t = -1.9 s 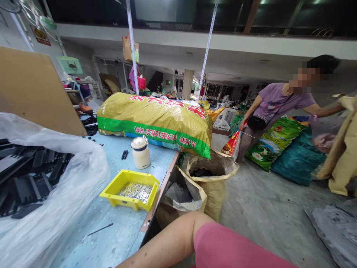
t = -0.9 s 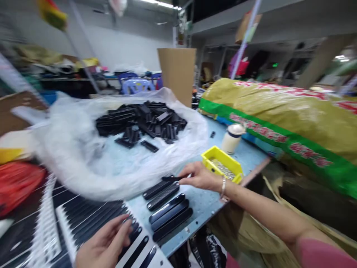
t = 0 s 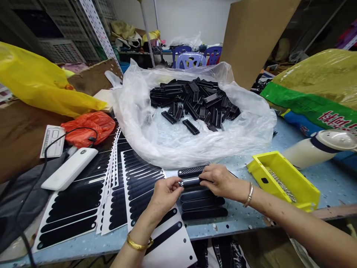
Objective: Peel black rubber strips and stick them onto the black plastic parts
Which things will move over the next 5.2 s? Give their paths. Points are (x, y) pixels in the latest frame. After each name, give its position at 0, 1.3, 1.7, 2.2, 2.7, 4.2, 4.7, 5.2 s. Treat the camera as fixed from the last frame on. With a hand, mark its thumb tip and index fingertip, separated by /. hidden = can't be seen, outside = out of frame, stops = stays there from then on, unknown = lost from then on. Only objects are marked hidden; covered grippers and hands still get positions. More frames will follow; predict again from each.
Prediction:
left hand: (183, 187)/(185, 182) (183, 186)/(185, 181) (184, 186)/(185, 180) (184, 185)/(185, 181) (184, 186)/(185, 181) (187, 180)/(185, 182) stops

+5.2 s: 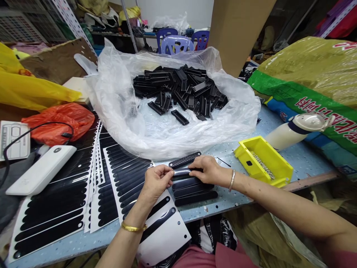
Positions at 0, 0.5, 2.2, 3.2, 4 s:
black rubber strip: (185, 172) (185, 172) (189, 171) (191, 171) (190, 177)
long black plastic part: (185, 174) (185, 174) (189, 173) (191, 173) (190, 179)
left hand: (177, 171)/(175, 172) (177, 171)/(177, 167) (176, 172)/(177, 170) (190, 169)/(176, 173) (174, 175)/(173, 182)
right hand: (190, 173)/(188, 169) (190, 173)/(190, 171) (209, 157)/(210, 166) (201, 165)/(204, 173) (206, 167)/(208, 173)

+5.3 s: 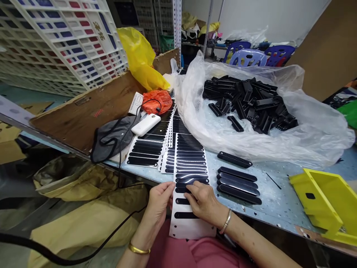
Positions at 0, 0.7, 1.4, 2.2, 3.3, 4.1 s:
black rubber strip: (191, 190) (190, 187) (242, 152) (235, 159) (252, 159) (236, 163)
white backing sheet of black strips: (191, 182) (190, 174) (189, 170) (192, 162) stops
left hand: (179, 182)/(178, 186) (189, 181)/(186, 190) (177, 172)/(174, 174) (236, 149)/(226, 153) (223, 150)/(218, 147) (223, 159)/(222, 155)
right hand: (188, 192)/(186, 192) (183, 185)/(188, 191) (266, 151)/(256, 152) (262, 165)/(258, 158) (261, 162)/(259, 161) (245, 166)/(243, 164)

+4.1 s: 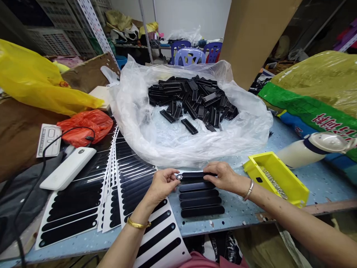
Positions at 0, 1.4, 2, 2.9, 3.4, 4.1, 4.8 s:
right hand: (205, 177)/(203, 176) (200, 178)/(201, 179) (200, 178)/(202, 179) (200, 177)/(198, 177) (200, 178)/(197, 173) (212, 169)/(211, 164) (204, 167)/(210, 176)

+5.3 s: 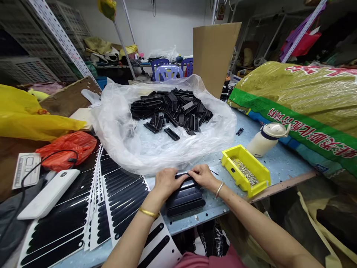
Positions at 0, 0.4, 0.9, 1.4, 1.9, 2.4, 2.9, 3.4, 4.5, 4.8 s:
black rubber strip: (181, 176) (179, 177) (181, 184) (178, 185) (183, 185) (181, 183) hidden hidden hidden hidden
long black plastic part: (181, 177) (179, 178) (181, 185) (178, 185) (183, 185) (181, 183) (180, 197) (178, 200) stops
long black plastic part: (183, 185) (183, 185) (183, 185) (179, 190) (185, 190) (183, 191) (180, 192) (177, 188) (172, 193) (172, 193)
long black plastic part: (184, 193) (184, 193) (184, 193) (179, 197) (185, 196) (184, 196) (180, 186) (177, 180) (176, 186) (176, 186)
long black plastic part: (185, 200) (185, 200) (185, 200) (179, 203) (186, 204) (185, 202) (179, 180) (177, 174) (178, 178) (178, 178)
long black plastic part: (186, 208) (186, 208) (186, 208) (180, 210) (187, 212) (186, 207) (178, 175) (175, 170) stops
left hand: (184, 174)/(176, 177) (173, 175)/(170, 179) (169, 199)/(163, 178) (173, 219)/(168, 180) (165, 216)/(170, 181) (170, 212)/(164, 177) (162, 175)/(163, 186) (163, 171)/(164, 186) (162, 179)/(163, 183) (164, 181)/(165, 176)
right hand: (188, 171)/(190, 179) (189, 172)/(194, 180) (190, 192)/(190, 175) (186, 223)/(178, 183) (201, 225)/(196, 182) (199, 210)/(193, 180) (183, 171)/(191, 179) (179, 171)/(191, 173) (187, 168)/(192, 171) (187, 167)/(192, 170)

